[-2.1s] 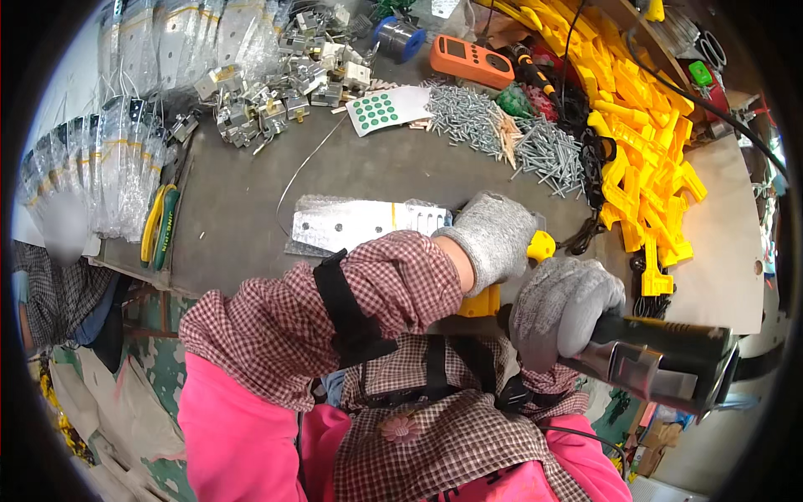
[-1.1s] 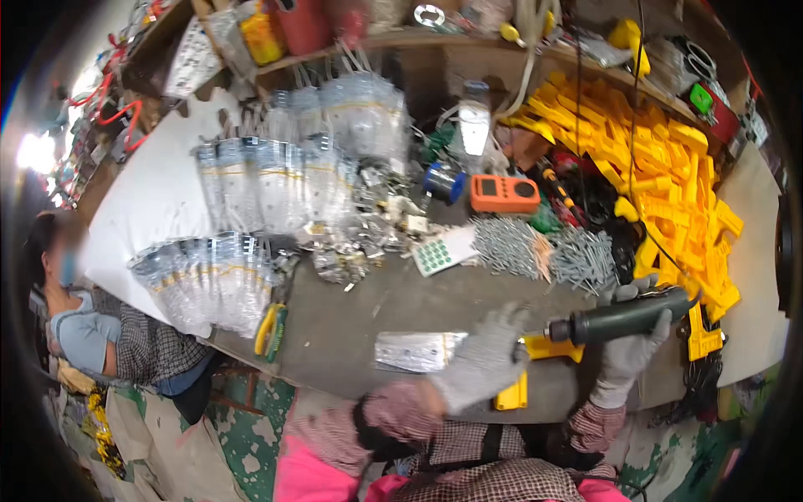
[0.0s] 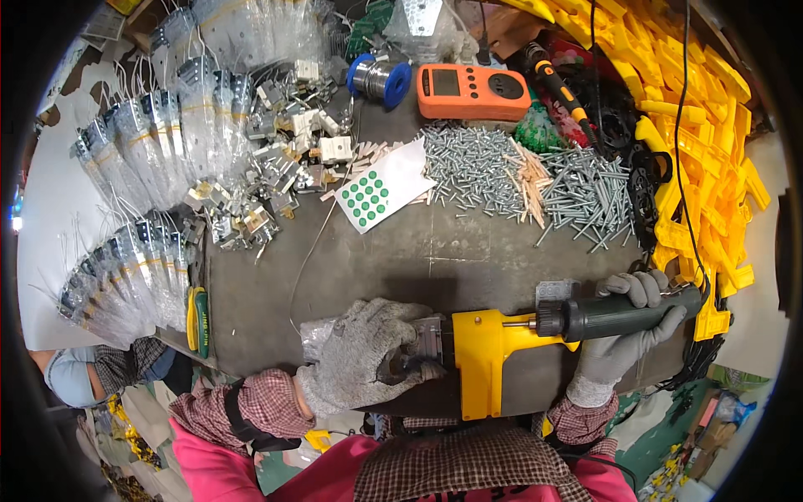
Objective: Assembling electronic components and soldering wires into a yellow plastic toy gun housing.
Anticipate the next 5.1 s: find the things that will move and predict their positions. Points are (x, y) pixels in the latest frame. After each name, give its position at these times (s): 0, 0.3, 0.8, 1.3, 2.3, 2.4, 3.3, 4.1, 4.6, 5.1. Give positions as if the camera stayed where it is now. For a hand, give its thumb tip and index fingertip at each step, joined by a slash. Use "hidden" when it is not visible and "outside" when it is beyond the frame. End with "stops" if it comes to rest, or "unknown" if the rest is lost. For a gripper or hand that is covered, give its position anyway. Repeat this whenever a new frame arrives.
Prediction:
dark green electric screwdriver: (612, 314) (613, 314) (616, 342) (616, 345) (619, 345) (623, 346) (550, 363) (686, 354) stops
yellow gun housing with wrapped blade: (483, 344) (481, 343) (483, 347) (482, 345) (485, 345) (487, 345) (492, 411) (490, 379) stops
white sheet of green stickers: (381, 187) (381, 187) (381, 187) (381, 187) (381, 187) (381, 187) (381, 187) (515, 259) (469, 191) (445, 213)
left hand: (432, 373)/(434, 327) (429, 373)/(431, 329) (430, 366)/(431, 313) (432, 368)/(432, 319) (441, 373)/(445, 319) (444, 372)/(448, 315) (477, 355)/(488, 314) (461, 281)/(500, 279) (464, 277)/(464, 251) (412, 250)/(412, 212)
right hand: (683, 308)/(667, 286) (690, 311)/(671, 285) (683, 339)/(669, 309) (681, 345)/(668, 319) (686, 353)/(675, 313) (681, 351)/(677, 298) (456, 388)/(456, 275) (620, 312)/(632, 274) (505, 286)/(521, 265) (454, 245)/(467, 230)

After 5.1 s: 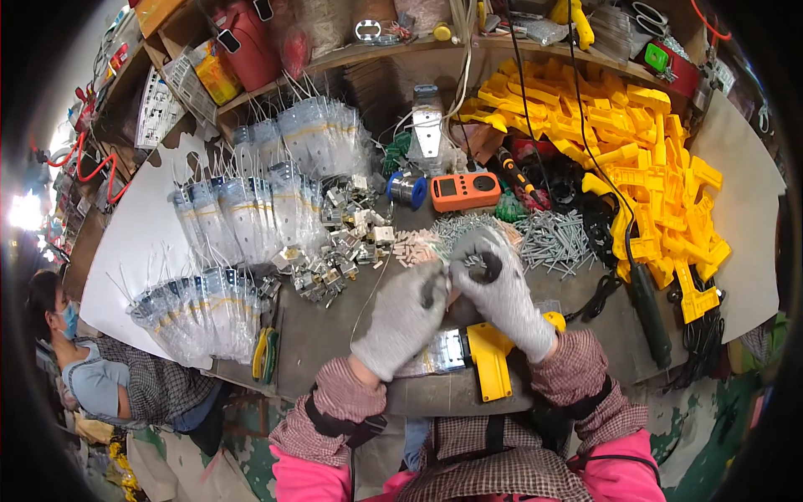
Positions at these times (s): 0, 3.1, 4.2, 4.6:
white sheet of green stickers: (448, 261) (433, 227) stops
left hand: (431, 285)/(428, 263) (211, 311)/(192, 286) (519, 351)/(523, 334) (515, 355)/(512, 343)
right hand: (453, 271)/(458, 260) (638, 268)/(640, 248) (541, 340)/(542, 326) (540, 348)/(542, 333)

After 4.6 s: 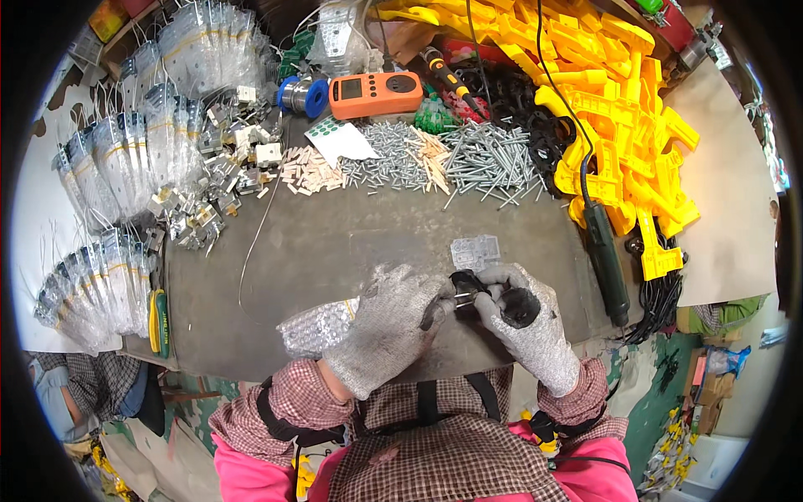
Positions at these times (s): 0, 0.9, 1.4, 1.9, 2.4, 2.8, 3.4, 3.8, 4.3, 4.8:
yellow gun housing half: (657, 257) (525, 291) (470, 309) (470, 309) (473, 325) (465, 321) (474, 312) (493, 304) (426, 299) (433, 294)
bubble-wrapped metal blade with wires: (321, 329) (299, 334) (364, 327) (364, 327) hidden hidden hidden (301, 328) stops
black plastic collar: (467, 291) (391, 333) (393, 318) (393, 318) hidden hidden hidden (395, 313) (397, 324) (389, 323)
long silver screw: hidden hidden hidden (525, 236) (500, 287) (478, 326) (426, 339) (449, 336) hidden hidden
left hand: (447, 310)/(443, 293) (402, 347)/(400, 282) (443, 206)/(451, 182) (479, 238)/(485, 218) (501, 289)/(503, 270) (492, 296)/(498, 277) (440, 314)/(468, 281) (404, 348)/(392, 271) (406, 348)/(398, 283) (406, 342)/(398, 286)
right hand: (480, 302)/(482, 282) (579, 292)/(591, 250) (527, 218)/(521, 204) (532, 261)/(533, 248) (500, 334)/(490, 326) (496, 335)/(488, 325) (470, 364)/(462, 346) (504, 337)/(511, 307) (463, 326)/(468, 290) (606, 260)/(625, 239)

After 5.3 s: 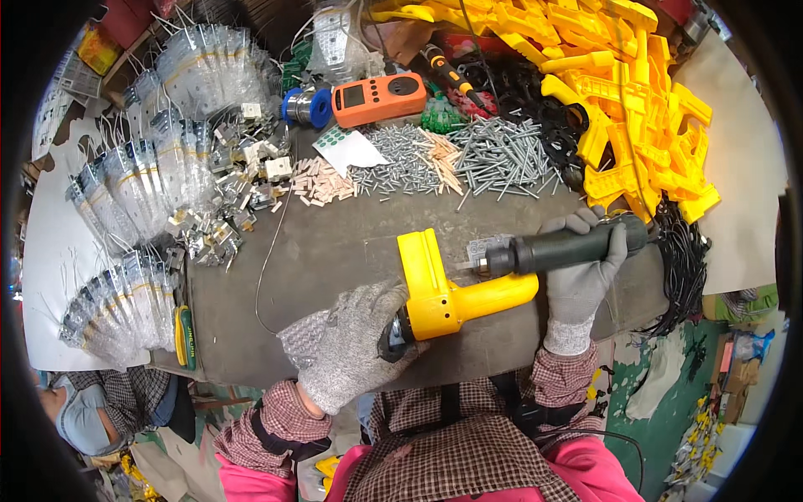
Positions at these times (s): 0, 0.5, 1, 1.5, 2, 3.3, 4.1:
dark green electric screwdriver: (565, 247) (560, 252) (555, 246) (568, 269) (563, 277) (630, 224) (630, 224)
yellow gun housing half: (439, 299) (432, 301) (431, 300) (426, 295) (423, 292) (450, 298) (456, 293)
bubble-wrapped metal blade with wires: (314, 336) (309, 339) (311, 341) (310, 336) (314, 333) (310, 326) (324, 315)
black plastic collar: (401, 328) (400, 327) (405, 325) (396, 314) (393, 312) hidden hidden
left hand: (417, 348)/(405, 292) (417, 348)/(405, 292) (414, 348)/(402, 295) (376, 351)/(396, 313) (382, 351)/(399, 324) (409, 316)/(426, 287) (418, 316)/(433, 286)
right hand: (625, 228)/(607, 208) (618, 228)/(598, 213) (619, 223)/(596, 210) (630, 250)/(609, 231) (628, 254)/(600, 248) (524, 206)/(501, 170) (473, 92)/(479, 80)

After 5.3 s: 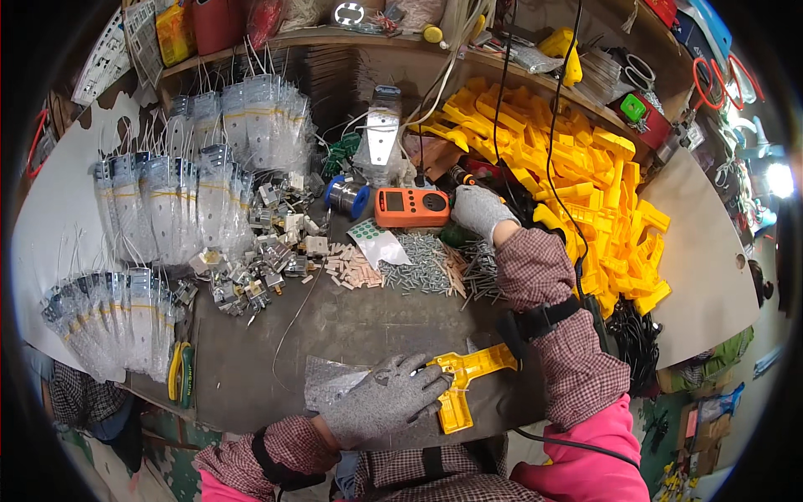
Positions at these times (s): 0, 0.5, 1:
left hand: (435, 407)/(445, 377) (437, 406)/(447, 376) (445, 393)/(455, 369)
right hand: (457, 205)/(460, 204) (455, 219)/(466, 212) (482, 255)/(483, 247)

